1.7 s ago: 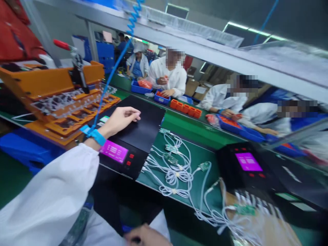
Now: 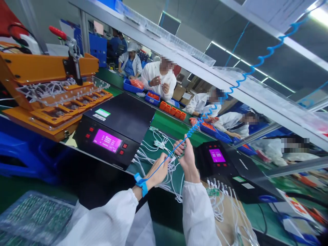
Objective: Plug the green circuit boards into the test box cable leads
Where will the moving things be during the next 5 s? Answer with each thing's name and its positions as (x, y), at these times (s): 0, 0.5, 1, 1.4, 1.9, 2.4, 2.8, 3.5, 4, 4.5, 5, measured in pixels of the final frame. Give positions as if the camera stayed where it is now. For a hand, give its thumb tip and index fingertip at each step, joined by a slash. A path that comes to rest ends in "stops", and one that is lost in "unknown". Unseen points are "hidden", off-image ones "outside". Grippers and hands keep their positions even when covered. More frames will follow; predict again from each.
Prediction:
bunch of green circuit boards: (180, 146) (185, 134) (164, 144) (169, 144) (181, 140) (183, 140) (185, 132) (169, 128) (161, 131) (171, 136) (174, 139)
right hand: (189, 131)/(185, 145) (181, 125)/(184, 133) (162, 144)/(160, 143) (169, 145)/(167, 144) (178, 137)/(179, 141) (178, 134)/(181, 142) (184, 124)/(185, 131) (164, 125)/(166, 125) (158, 134)/(158, 131) (169, 138)/(165, 134) (175, 140)/(170, 137)

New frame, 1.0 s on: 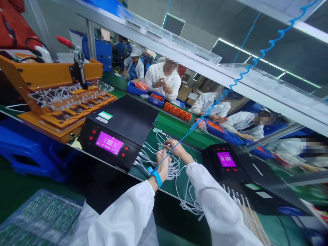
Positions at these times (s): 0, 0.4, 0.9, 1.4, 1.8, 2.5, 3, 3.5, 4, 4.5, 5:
bunch of green circuit boards: (168, 146) (173, 146) (186, 142) (187, 142) (190, 134) (173, 129) (165, 133) (175, 138) (179, 141) (187, 134) (191, 134)
right hand: (166, 146)/(164, 145) (173, 147)/(170, 146) (183, 139)/(184, 143) (182, 136)/(185, 144) (189, 125)/(190, 132) (168, 126)/(170, 126) (162, 135)/(162, 133) (173, 139)/(169, 136) (179, 142)/(174, 139) (183, 132)/(183, 133) (187, 128)/(188, 135)

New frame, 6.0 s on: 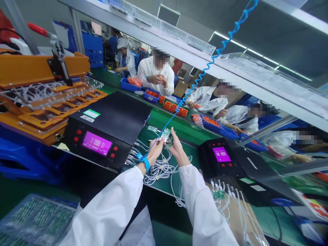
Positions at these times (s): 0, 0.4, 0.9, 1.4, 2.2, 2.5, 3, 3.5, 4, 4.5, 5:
bunch of green circuit boards: (168, 137) (166, 137) (153, 127) (163, 130) (177, 125) (172, 126) (175, 131) (177, 135) (179, 145) (170, 157) (160, 169)
green circuit board: (152, 128) (152, 128) (150, 127) (159, 131) hidden hidden hidden hidden hidden hidden hidden
bundle of white cable leads: (160, 165) (161, 166) (159, 166) (162, 162) (161, 164) (163, 163) (163, 163) (161, 162) (155, 153) stops
left hand: (165, 136)/(167, 142) (164, 140)/(160, 138) (160, 139)/(159, 138) (156, 130)/(157, 132) (162, 134)/(164, 138) (170, 132)/(172, 133) (168, 137)/(170, 141) (157, 133)/(158, 133) (174, 141)/(171, 138) (171, 161)/(166, 160) (161, 153)/(171, 162)
right hand: (170, 126)/(167, 134) (163, 128)/(166, 132) (151, 128)/(152, 126) (165, 133)/(160, 128) (171, 124)/(173, 125) (166, 120)/(171, 124) unknown

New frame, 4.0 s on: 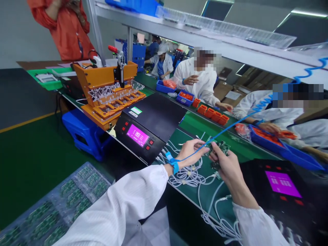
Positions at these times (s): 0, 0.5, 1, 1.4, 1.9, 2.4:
bunch of green circuit boards: (218, 153) (204, 163) (193, 172) (202, 179) (200, 180) (203, 182)
left hand: (211, 147)/(206, 144) (206, 168)/(198, 166) (196, 156)/(206, 168) (201, 168)/(211, 177) (203, 187)/(203, 188) (204, 188)/(202, 182)
right hand: (211, 142)/(217, 153) (200, 155)/(198, 155) (185, 170)/(187, 160) (202, 166)/(198, 161) (216, 169)/(207, 170) (224, 178)/(212, 170)

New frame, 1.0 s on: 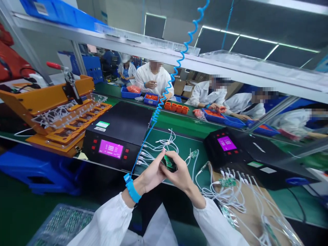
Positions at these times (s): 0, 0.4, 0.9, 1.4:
bunch of green circuit boards: (169, 163) (177, 165) (177, 167) (181, 167)
left hand: (167, 149)/(177, 155) (173, 156)/(183, 161) (180, 171)/(181, 172) (182, 172)/(181, 168)
right hand: (163, 164)/(161, 154) (173, 155)/(171, 152) (185, 153)/(180, 157) (192, 157)/(185, 154)

